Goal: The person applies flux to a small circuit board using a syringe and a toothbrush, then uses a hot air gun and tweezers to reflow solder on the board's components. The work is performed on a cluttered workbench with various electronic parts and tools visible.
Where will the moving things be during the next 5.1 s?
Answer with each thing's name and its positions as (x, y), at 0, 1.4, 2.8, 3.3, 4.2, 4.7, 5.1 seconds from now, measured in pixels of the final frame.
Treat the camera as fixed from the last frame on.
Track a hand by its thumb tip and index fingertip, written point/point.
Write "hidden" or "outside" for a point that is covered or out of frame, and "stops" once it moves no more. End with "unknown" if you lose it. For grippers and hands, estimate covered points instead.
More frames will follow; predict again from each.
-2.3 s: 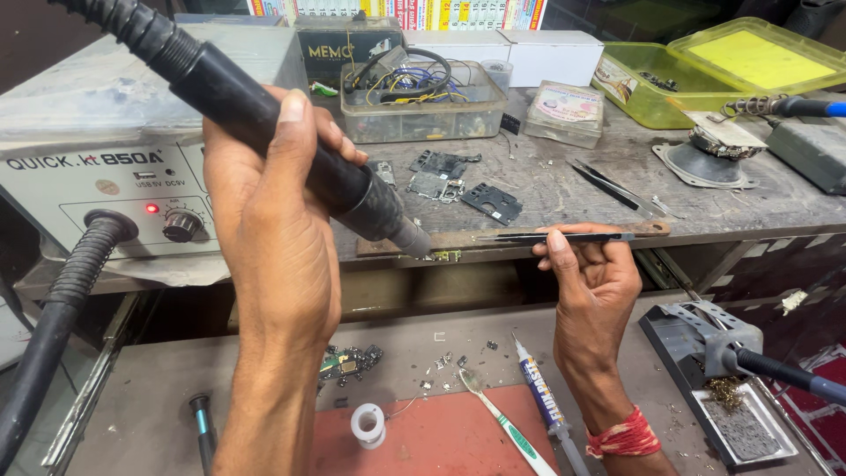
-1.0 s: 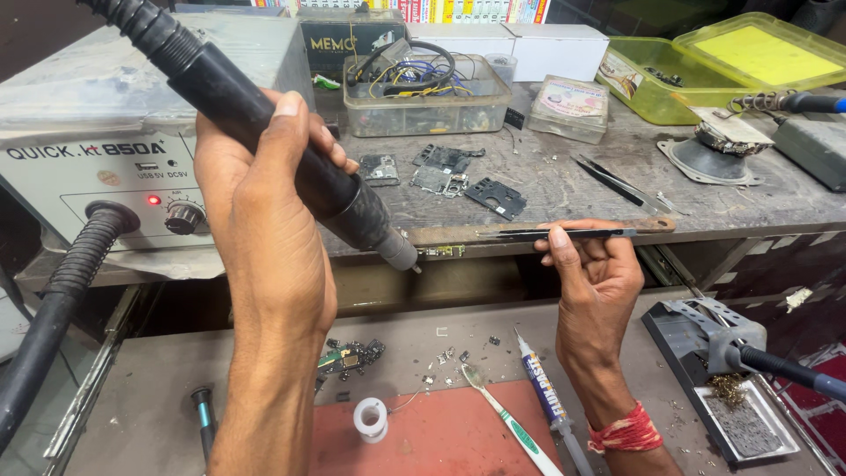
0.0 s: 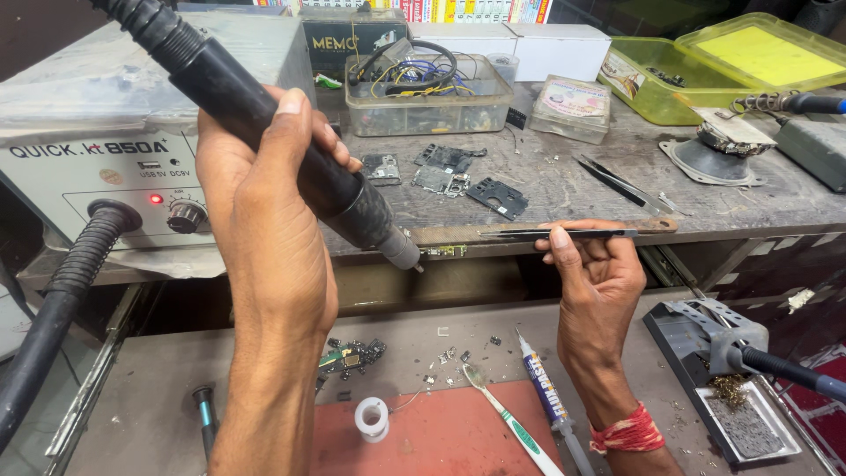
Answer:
black metal tweezers: (555, 234) (529, 241) stops
right hand: (557, 233)/(567, 227) (529, 245)/(538, 234) stops

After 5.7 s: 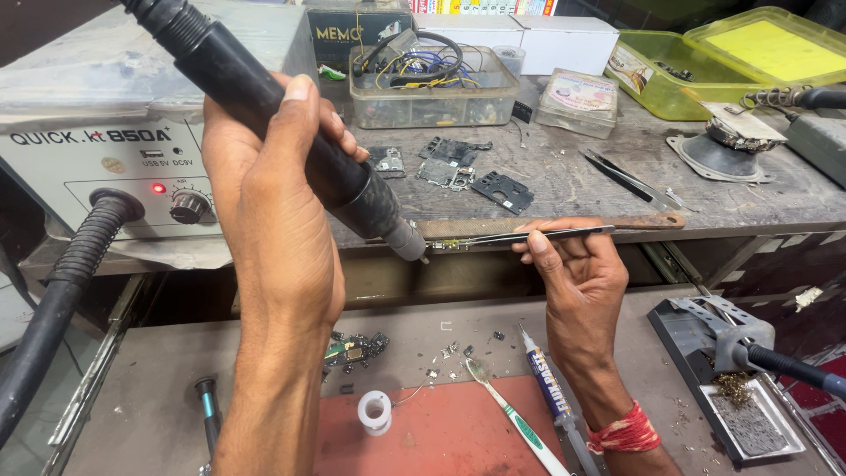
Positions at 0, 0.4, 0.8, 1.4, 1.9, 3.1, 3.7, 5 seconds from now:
black hot air gun: (291, 130) (292, 129) (301, 126) (332, 133) (340, 132) (271, 122) (274, 122) (279, 121)
left hand: (304, 87)/(300, 90) (301, 84)/(298, 92) (307, 82)/(303, 88) (339, 90)/(337, 98) (345, 91)/(343, 93) (275, 78)/(273, 80) (281, 77)/(277, 79) (286, 77)/(285, 92)

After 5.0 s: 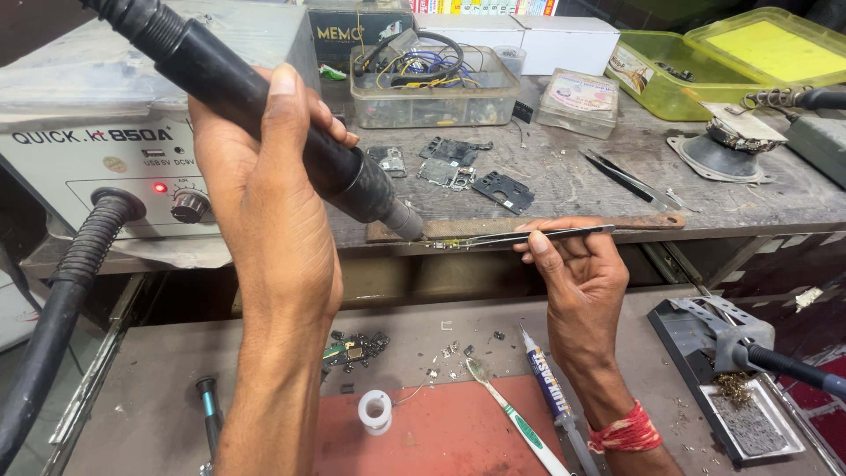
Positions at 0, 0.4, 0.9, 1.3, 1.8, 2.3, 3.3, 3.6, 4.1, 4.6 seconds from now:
black hot air gun: (279, 120) (280, 122) (280, 122) (280, 122) (280, 121) hidden (283, 123) (296, 124) (301, 124) (307, 125)

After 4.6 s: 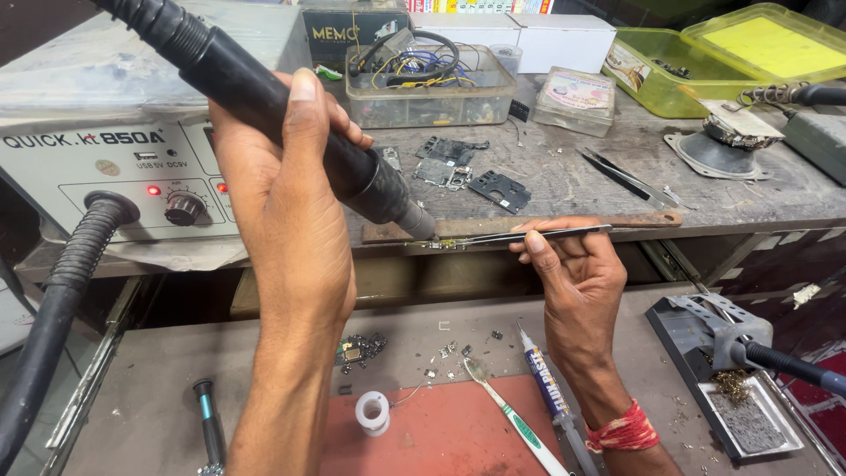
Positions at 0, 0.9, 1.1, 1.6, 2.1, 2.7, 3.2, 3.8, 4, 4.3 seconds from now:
black hot air gun: (297, 126) (266, 125) stops
left hand: (304, 82)/(306, 97) (274, 81)/(269, 83) (274, 79)/(270, 85) (280, 80)/(276, 89) (280, 80)/(277, 84) (284, 80)/(280, 90) (282, 77)/(282, 93) (280, 80)/(275, 86) stops

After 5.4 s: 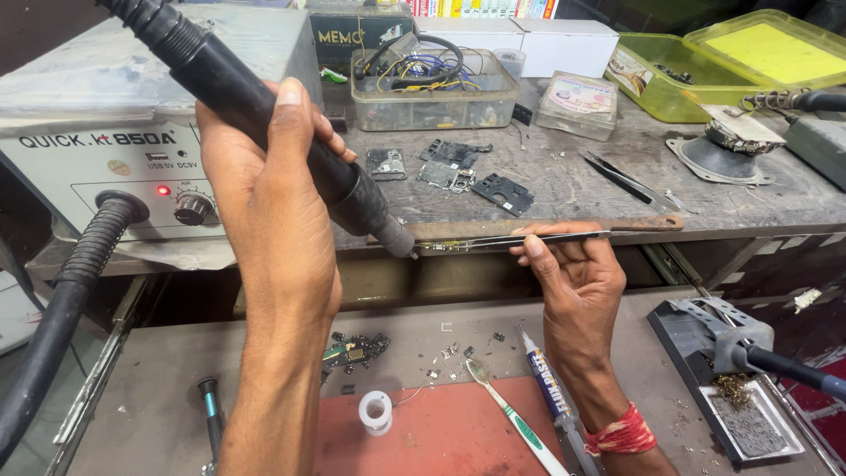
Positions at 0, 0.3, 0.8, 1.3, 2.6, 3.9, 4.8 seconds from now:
black metal tweezers: (529, 239) (528, 240) (529, 240) (529, 241) (519, 262) (507, 271) (524, 240)
right hand: (529, 242)/(540, 234) (531, 242)/(540, 232) (530, 244)/(539, 234) (530, 242)/(538, 234) (506, 270)/(514, 253) (499, 276)/(503, 263) (524, 244)/(533, 231)

